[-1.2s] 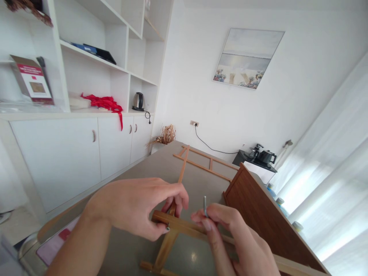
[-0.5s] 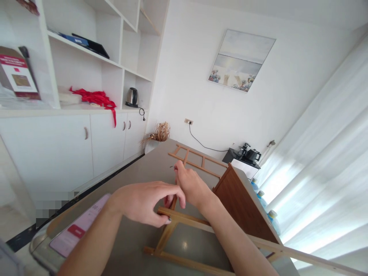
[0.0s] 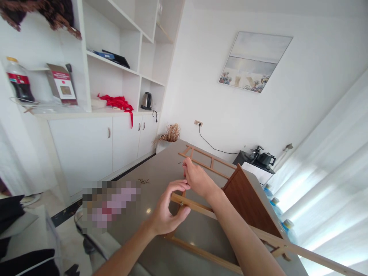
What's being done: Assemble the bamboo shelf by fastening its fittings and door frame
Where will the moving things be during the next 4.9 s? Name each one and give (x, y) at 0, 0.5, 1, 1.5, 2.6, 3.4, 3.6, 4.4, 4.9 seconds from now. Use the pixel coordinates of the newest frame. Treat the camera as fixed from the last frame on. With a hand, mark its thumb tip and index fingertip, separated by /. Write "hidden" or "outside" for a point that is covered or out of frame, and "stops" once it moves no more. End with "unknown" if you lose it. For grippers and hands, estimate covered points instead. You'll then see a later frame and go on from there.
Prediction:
small metal hex key: (181, 163) (181, 163) (182, 163) (182, 163) (190, 211) (181, 210) (181, 209) (182, 209) (204, 180)
long bamboo crossbar: (186, 178) (185, 182) (186, 179) (186, 179) (190, 170) stops
left hand: (186, 208)/(185, 192) (186, 206)/(184, 191) (175, 203)/(187, 190) (176, 203)/(178, 191) (181, 210)/(179, 204) (181, 207)/(179, 205) stops
right hand: (185, 169)/(183, 169) (185, 169)/(184, 169) (186, 170)/(183, 169) (186, 172)/(183, 169) (198, 214)/(193, 216) (192, 216)/(185, 213) (192, 216)/(185, 210) (191, 215)/(187, 217) (208, 185)/(205, 185)

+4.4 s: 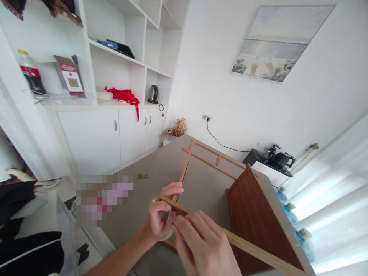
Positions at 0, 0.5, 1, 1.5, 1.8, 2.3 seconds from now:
small metal hex key: (170, 218) (199, 185) (181, 157) (180, 155) (181, 153) (181, 152)
right hand: (180, 228)/(174, 229) (202, 192)/(199, 191) (184, 161)/(181, 161) (183, 160)/(180, 161) (184, 159)/(180, 161) (181, 161)/(181, 161)

